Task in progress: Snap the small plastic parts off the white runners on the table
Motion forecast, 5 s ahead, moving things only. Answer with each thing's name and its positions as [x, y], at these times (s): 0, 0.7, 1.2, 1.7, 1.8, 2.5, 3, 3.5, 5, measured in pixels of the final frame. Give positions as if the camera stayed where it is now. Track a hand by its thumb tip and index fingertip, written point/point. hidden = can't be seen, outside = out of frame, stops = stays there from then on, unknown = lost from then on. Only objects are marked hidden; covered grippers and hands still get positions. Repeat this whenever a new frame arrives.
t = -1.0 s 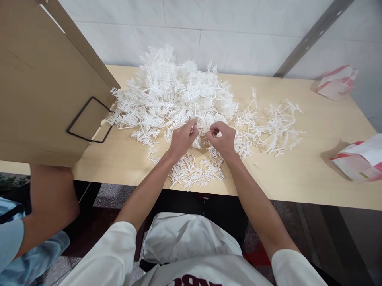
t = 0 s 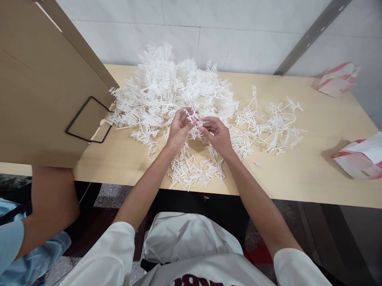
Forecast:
white plastic runner with small parts: [192, 118] [195, 126] [200, 130] [196, 123] [196, 124] [200, 131] [196, 125] [198, 128] [196, 123]
left hand: [197, 119]/[191, 110] [203, 129]/[198, 133] [201, 133]/[199, 136] [202, 127]/[197, 129] [203, 126]/[198, 129] [203, 134]/[202, 138] [200, 125]/[200, 128] [203, 129]/[201, 131] [203, 124]/[198, 126]
right hand: [201, 128]/[202, 120] [200, 129]/[203, 129] [204, 134]/[205, 133] [207, 126]/[203, 126] [205, 125]/[201, 125] [204, 135]/[205, 137] [205, 127]/[209, 137] [203, 133]/[204, 135] [202, 128]/[202, 128]

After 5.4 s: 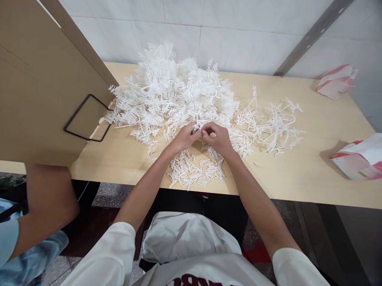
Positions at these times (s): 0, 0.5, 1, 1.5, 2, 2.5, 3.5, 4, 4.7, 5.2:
left hand: [202, 131]/[197, 135] [201, 126]/[200, 131] [202, 130]/[199, 133] [202, 131]/[199, 134] [204, 127]/[196, 129] [200, 128]/[196, 135] [205, 131]/[200, 132] [202, 134]/[201, 132] [200, 124]/[196, 125] [201, 124]/[196, 130]
right hand: [203, 133]/[201, 133] [206, 128]/[203, 128] [204, 135]/[202, 135] [204, 137]/[205, 136] [204, 126]/[202, 127] [202, 127]/[202, 131] [205, 136]/[204, 134] [205, 136]/[207, 140] [204, 131]/[203, 130] [202, 130]/[203, 133]

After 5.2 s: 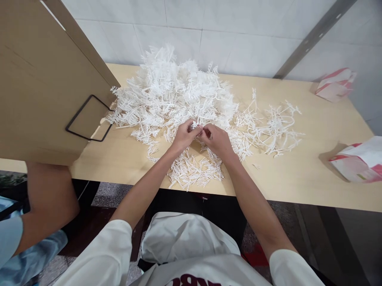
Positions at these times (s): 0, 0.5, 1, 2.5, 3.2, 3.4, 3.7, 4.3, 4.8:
left hand: [201, 126]/[196, 131] [201, 127]/[198, 129] [205, 124]/[192, 123] [206, 128]/[200, 128] [207, 126]/[202, 123] [208, 127]/[202, 128] [206, 129]/[200, 133] [204, 126]/[202, 127] [203, 125]/[199, 125]
right hand: [202, 131]/[203, 134] [205, 138]/[209, 143] [210, 130]/[217, 137] [204, 127]/[202, 125] [207, 123]/[203, 122] [204, 126]/[204, 125] [204, 128]/[204, 129] [207, 126]/[208, 134] [205, 126]/[204, 124]

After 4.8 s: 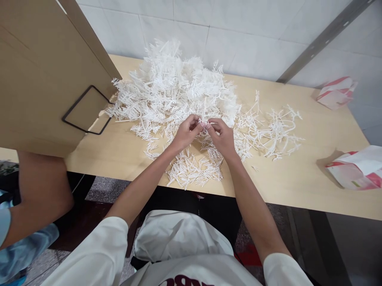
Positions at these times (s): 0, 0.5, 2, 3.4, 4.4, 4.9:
white plastic runner with small parts: [202, 123] [202, 122] [198, 123] [204, 122] [205, 131] [187, 116]
left hand: [206, 123]/[201, 124] [206, 125]/[201, 125] [205, 122]/[200, 129] [211, 129]/[204, 122] [207, 132]/[205, 133] [192, 115]/[190, 118]
right hand: [207, 125]/[206, 123] [207, 124]/[205, 124] [202, 128]/[201, 129] [209, 123]/[209, 125] [208, 133]/[209, 133] [207, 129]/[209, 135]

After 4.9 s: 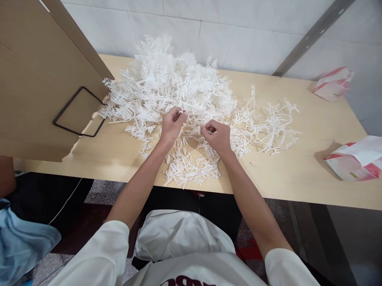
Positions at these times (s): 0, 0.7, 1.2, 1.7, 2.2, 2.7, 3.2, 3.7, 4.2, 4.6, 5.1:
white plastic runner with small parts: [182, 114] [195, 118] [195, 121] [200, 127] [195, 122] [191, 118] [190, 112] [204, 119] [199, 119] [206, 120] [197, 119]
left hand: [187, 113]/[185, 116] [201, 122]/[199, 120] [200, 122]/[196, 126] [193, 131]/[199, 131] [201, 122]/[197, 127] [191, 121]/[191, 117] [182, 107]/[194, 110] [202, 122]/[200, 122] [196, 116]/[193, 117] [208, 132]/[207, 113] [203, 123]/[199, 119]
right hand: [203, 126]/[206, 133] [202, 121]/[201, 119] [198, 126]/[199, 125] [205, 130]/[206, 133] [196, 128]/[197, 129] [208, 122]/[204, 119] [217, 117]/[216, 115] [204, 124]/[212, 118] [214, 116]/[202, 119] [201, 124]/[208, 113] [202, 124]/[203, 120]

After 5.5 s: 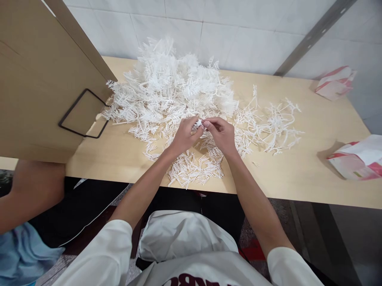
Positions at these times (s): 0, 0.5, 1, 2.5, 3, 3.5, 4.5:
left hand: [206, 126]/[203, 127] [206, 125]/[202, 127] [200, 127]/[202, 127] [200, 131]/[203, 130] [204, 125]/[203, 124] [201, 126]/[200, 127] [201, 124]/[199, 125]
right hand: [205, 122]/[203, 122] [205, 121]/[205, 126] [205, 122]/[203, 125] [208, 132]/[206, 133] [209, 126]/[208, 127] [203, 127]/[200, 126] [200, 128]/[198, 126]

